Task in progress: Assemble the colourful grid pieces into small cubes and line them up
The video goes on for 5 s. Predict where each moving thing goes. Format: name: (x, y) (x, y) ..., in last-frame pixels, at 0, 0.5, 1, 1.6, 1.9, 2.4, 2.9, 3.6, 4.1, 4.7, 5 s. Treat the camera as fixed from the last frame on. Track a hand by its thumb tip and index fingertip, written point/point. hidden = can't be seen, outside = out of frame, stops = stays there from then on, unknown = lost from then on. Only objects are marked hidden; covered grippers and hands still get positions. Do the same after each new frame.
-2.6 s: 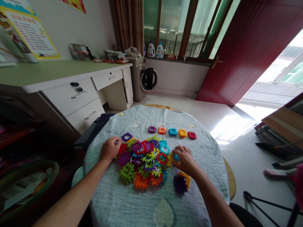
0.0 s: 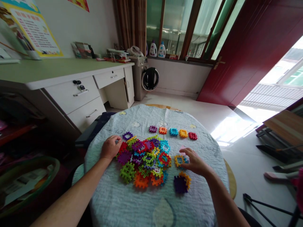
turquoise grid piece with white window: (165, 146) (165, 146) (165, 146) (165, 146) (165, 146) (165, 146) (165, 146) (165, 146) (164, 147) (183, 158) (181, 159)
turquoise grid piece: (185, 160) (180, 163) (180, 163) (179, 161) stops
yellow grid piece with white window: (179, 161) (176, 153) (174, 150) (174, 150) (174, 150) (173, 149) (173, 149) (158, 154) stops
right hand: (182, 164)/(179, 153) (176, 157)/(176, 151) (179, 153)/(180, 149) (181, 158)/(180, 161) (182, 155)/(181, 149) (175, 151)/(174, 144) (175, 153)/(174, 146) (167, 158)/(165, 158) (164, 153)/(165, 146) (184, 163)/(182, 154) (182, 164)/(181, 157)

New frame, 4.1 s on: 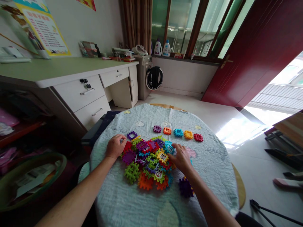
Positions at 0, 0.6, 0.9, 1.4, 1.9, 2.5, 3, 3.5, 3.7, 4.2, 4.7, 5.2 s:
turquoise grid piece with white window: (169, 148) (188, 160) (186, 161) (186, 162) (186, 161) (182, 132) (179, 131) stops
turquoise grid piece: (190, 162) (185, 164) (184, 164) (184, 165) hidden hidden hidden hidden hidden hidden hidden hidden
right hand: (169, 154)/(170, 147) (189, 165)/(187, 156) (188, 167)/(186, 159) (186, 167)/(186, 160) (185, 165)/(186, 159) (182, 136)/(182, 130) (180, 135)/(178, 129) (180, 136)/(175, 126) (181, 136)/(175, 127) (175, 145)/(173, 141) (180, 162)/(177, 159) (166, 161)/(167, 150)

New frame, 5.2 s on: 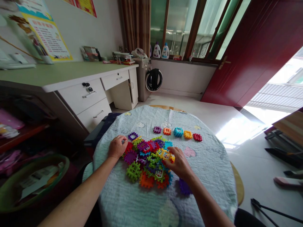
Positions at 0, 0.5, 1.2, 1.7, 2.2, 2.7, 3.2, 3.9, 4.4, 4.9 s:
yellow grid piece with white window: (165, 155) (177, 156) (178, 155) (179, 154) (180, 154) (179, 154) (179, 154) (191, 133) (189, 134) (188, 134)
yellow grid piece: (172, 161) (172, 161) (171, 161) (186, 161) (185, 156) (181, 156) (180, 156) (192, 135) (190, 136) hidden
right hand: (166, 160)/(166, 150) (177, 157)/(174, 153) (173, 157)/(172, 155) (187, 157)/(187, 153) (182, 158)/(184, 151) (178, 157)/(179, 153) (178, 157)/(181, 152) (190, 136)/(190, 130) (188, 137)/(188, 131) (189, 139)/(187, 132)

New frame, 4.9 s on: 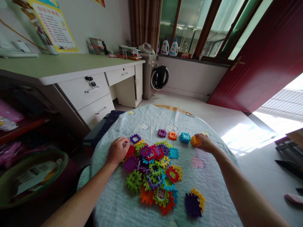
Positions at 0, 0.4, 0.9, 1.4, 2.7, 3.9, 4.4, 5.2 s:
joined purple and yellow pieces: (195, 203) (195, 203) (195, 203) (195, 203) (195, 203) (195, 203) (195, 203) (185, 204)
left hand: (128, 143)/(128, 144) (127, 143)/(128, 144) (127, 143)/(128, 144) (127, 143)/(128, 144) (127, 144)/(129, 145) (130, 141)/(132, 143) (132, 140)/(134, 138) (135, 158)/(137, 153)
right hand: (196, 146)/(194, 138) (197, 146)/(193, 139) (200, 150)/(201, 138) (193, 175)/(194, 168) (199, 178)/(196, 174) (200, 177)/(197, 176) (197, 174)/(198, 168) (186, 181)/(185, 173)

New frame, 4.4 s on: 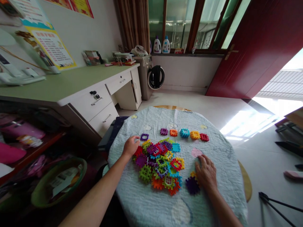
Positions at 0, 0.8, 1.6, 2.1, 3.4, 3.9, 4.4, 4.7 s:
joined purple and yellow pieces: (193, 184) (187, 186) (185, 163) stops
left hand: (139, 141)/(140, 139) (144, 155)/(144, 152) (157, 176)/(164, 173) (139, 156)/(145, 153) (143, 135)/(147, 132) (140, 134)/(141, 129) (143, 163)/(145, 156) (144, 163)/(144, 160)
right hand: (197, 163)/(198, 157) (187, 169)/(186, 162) (190, 162)/(188, 157) (193, 157)/(192, 153) stops

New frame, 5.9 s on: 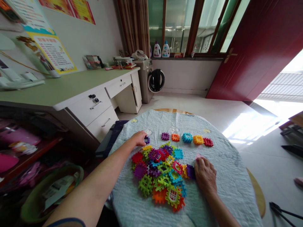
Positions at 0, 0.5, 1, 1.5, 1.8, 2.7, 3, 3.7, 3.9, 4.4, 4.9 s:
dark purple open frame piece: (146, 141) (155, 136) stops
dark purple grid piece: (146, 139) (155, 134) stops
red grid piece with white window: (158, 156) (158, 156) (158, 156) (158, 156) (158, 156) (161, 165) stops
magenta grid piece: (154, 155) (154, 155) (154, 155) (154, 155) (154, 155) (152, 163) (151, 162) (147, 161) stops
left hand: (144, 144)/(146, 140) (152, 139)/(155, 133) (153, 138)/(156, 134) (153, 139)/(156, 129) (156, 147)/(159, 139) (154, 172)/(159, 155) (152, 167)/(158, 160) (140, 153)/(145, 147) (140, 163)/(142, 158) (138, 178)/(145, 164) (143, 159)/(152, 155)
right hand: (197, 163)/(196, 159) (197, 163)/(196, 158) (197, 164)/(196, 158) (198, 164)/(196, 159) (199, 167)/(195, 165) stops

